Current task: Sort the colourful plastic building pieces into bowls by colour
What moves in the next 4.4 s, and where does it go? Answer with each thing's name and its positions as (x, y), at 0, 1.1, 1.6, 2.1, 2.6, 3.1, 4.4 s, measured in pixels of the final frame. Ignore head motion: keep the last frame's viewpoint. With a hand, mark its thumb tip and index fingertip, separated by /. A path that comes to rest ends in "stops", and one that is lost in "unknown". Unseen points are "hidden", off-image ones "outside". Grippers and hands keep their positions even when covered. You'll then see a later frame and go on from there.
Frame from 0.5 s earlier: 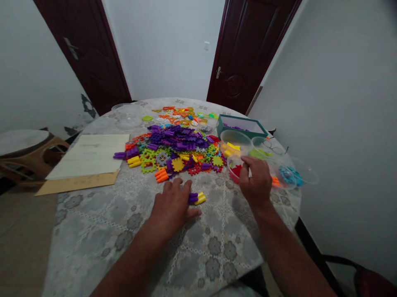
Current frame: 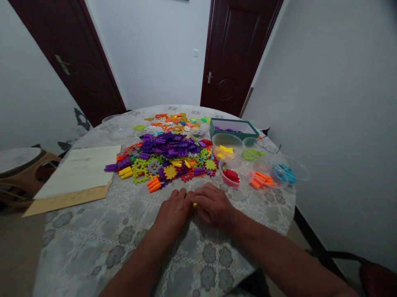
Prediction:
yellow tube piece: (195, 204) (206, 175) (216, 153) hidden hidden hidden hidden
purple tube piece: hidden (189, 196) (178, 202) (175, 199) (185, 186) (199, 172) hidden
purple tube piece: hidden hidden (172, 186) (166, 185) (175, 182) (177, 182) (209, 156)
left hand: (190, 206)/(193, 202) (189, 199)/(189, 197) (183, 182)/(181, 185) (175, 176)/(177, 183) (181, 183)/(182, 175) (179, 182)/(182, 176) (176, 181)/(178, 179)
right hand: (198, 206)/(188, 204) (212, 176)/(209, 172) (219, 157)/(215, 152) (178, 205)/(176, 195) (190, 192)/(188, 183) (205, 169)/(202, 169) (211, 157)/(210, 153)

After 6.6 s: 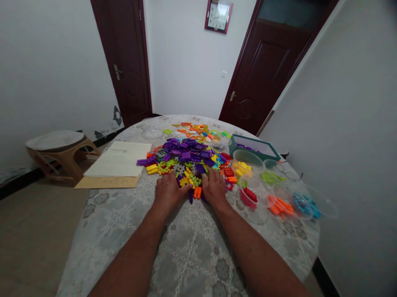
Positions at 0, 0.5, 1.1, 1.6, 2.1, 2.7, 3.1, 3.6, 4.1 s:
left hand: (189, 185)/(178, 173) (195, 180)/(186, 171) (200, 172)/(193, 168) (212, 169)/(202, 164) (206, 173)/(197, 163) (199, 172)/(192, 165) unknown
right hand: (205, 175)/(207, 169) (201, 176)/(200, 172) (203, 173)/(201, 174) (206, 173)/(201, 171) (202, 176)/(198, 171) (207, 174)/(201, 167) (212, 172)/(206, 167) (206, 173)/(204, 167) (210, 170)/(211, 166)

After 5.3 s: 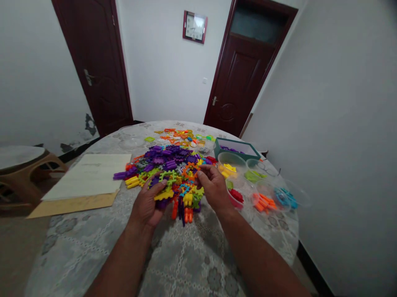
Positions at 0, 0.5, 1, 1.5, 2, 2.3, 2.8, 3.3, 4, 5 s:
orange square frame piece: (190, 172) (263, 179) hidden hidden hidden hidden hidden hidden hidden hidden
lime green open gear: (169, 178) (178, 179) (184, 186) (189, 191) (192, 190) (222, 170) hidden hidden hidden hidden
lime green square plate: hidden hidden hidden hidden hidden hidden hidden (193, 196) (201, 184) hidden
yellow solid gear: (164, 195) (170, 197) (175, 203) (180, 209) (178, 208) (175, 206) (177, 206) (179, 205) (180, 200) (181, 201)
left hand: (169, 182)/(163, 172) (178, 187)/(174, 174) (184, 190)/(179, 176) (189, 195)/(187, 183) (190, 195)/(187, 182) (186, 195)/(184, 181) (183, 191)/(181, 181) (182, 188)/(182, 181) (181, 188)/(183, 178) (169, 178)/(180, 181)
right hand: (198, 172)/(198, 170) (269, 181)/(267, 176) (258, 188)/(254, 182) (197, 201)/(188, 192) (197, 203)/(192, 190) (227, 182)/(224, 167) (248, 167)/(248, 159) (187, 196)/(183, 189) (211, 187)/(209, 184) (187, 214)/(179, 201)

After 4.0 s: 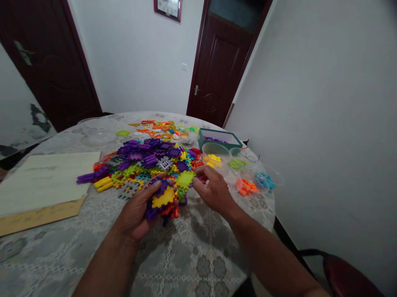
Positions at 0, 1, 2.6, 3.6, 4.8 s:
yellow solid gear: (164, 197) (165, 199) (218, 156) hidden hidden
purple solid gear: (160, 186) (155, 188) (167, 185) (213, 135) hidden
flat purple piece: hidden hidden hidden (154, 203) (167, 184)
purple tube piece: (152, 213) (152, 213) (156, 209) (151, 211) (154, 205)
red-orange square grid piece: hidden hidden (170, 207) (162, 207) (165, 200)
yellow tube piece: hidden hidden (162, 196) (155, 193) (154, 193)
left hand: (163, 184)/(166, 174) (148, 176)/(162, 178) (167, 188)/(161, 177) (157, 181)/(157, 180) (153, 182)/(156, 180)
right hand: (197, 180)/(195, 177) (171, 212)/(161, 199) (231, 154)/(229, 149) (214, 140)/(213, 138) (176, 183)/(170, 182)

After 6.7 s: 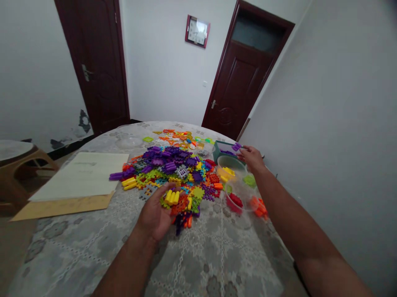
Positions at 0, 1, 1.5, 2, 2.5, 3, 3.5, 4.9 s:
red-orange square grid piece: (180, 204) (222, 197) (268, 196) hidden hidden hidden hidden hidden
yellow tube piece: (172, 197) (182, 199) (183, 197) (185, 200) (192, 195) (227, 172) hidden hidden
lime green open gear: (166, 200) (174, 201) (173, 197) (175, 199) (178, 203) (180, 202) (200, 211) hidden
left hand: (172, 187)/(173, 185) (178, 189)/(184, 185) (175, 187)/(183, 181) (176, 188)/(185, 184) (181, 191)/(188, 188) (188, 195)/(187, 182) (204, 212)/(204, 193) (189, 222)/(184, 187)
right hand: (235, 150)/(236, 149) (229, 201)/(227, 194) (275, 196)/(272, 190) (221, 208)/(215, 196) (199, 200)/(194, 199) (227, 164)/(225, 158) (209, 211)/(203, 209) (191, 195)/(195, 186)

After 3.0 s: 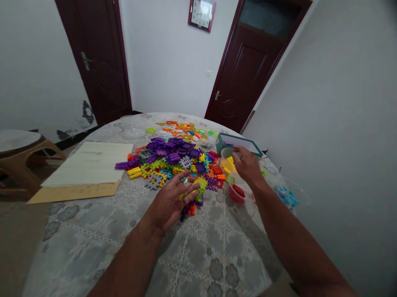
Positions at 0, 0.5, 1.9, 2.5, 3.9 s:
lime green open gear: (184, 190) (204, 199) hidden hidden hidden
bunch of mixed building pieces: hidden hidden (190, 192) (190, 188) (201, 182)
left hand: (192, 183)/(191, 172) (207, 200)/(207, 183) (192, 209)/(187, 177) (189, 199)/(187, 175) (204, 180)/(198, 178)
right hand: (231, 155)/(229, 149) (213, 199)/(207, 197) (194, 184)/(198, 176) (199, 187)/(197, 176) (213, 175)/(207, 169)

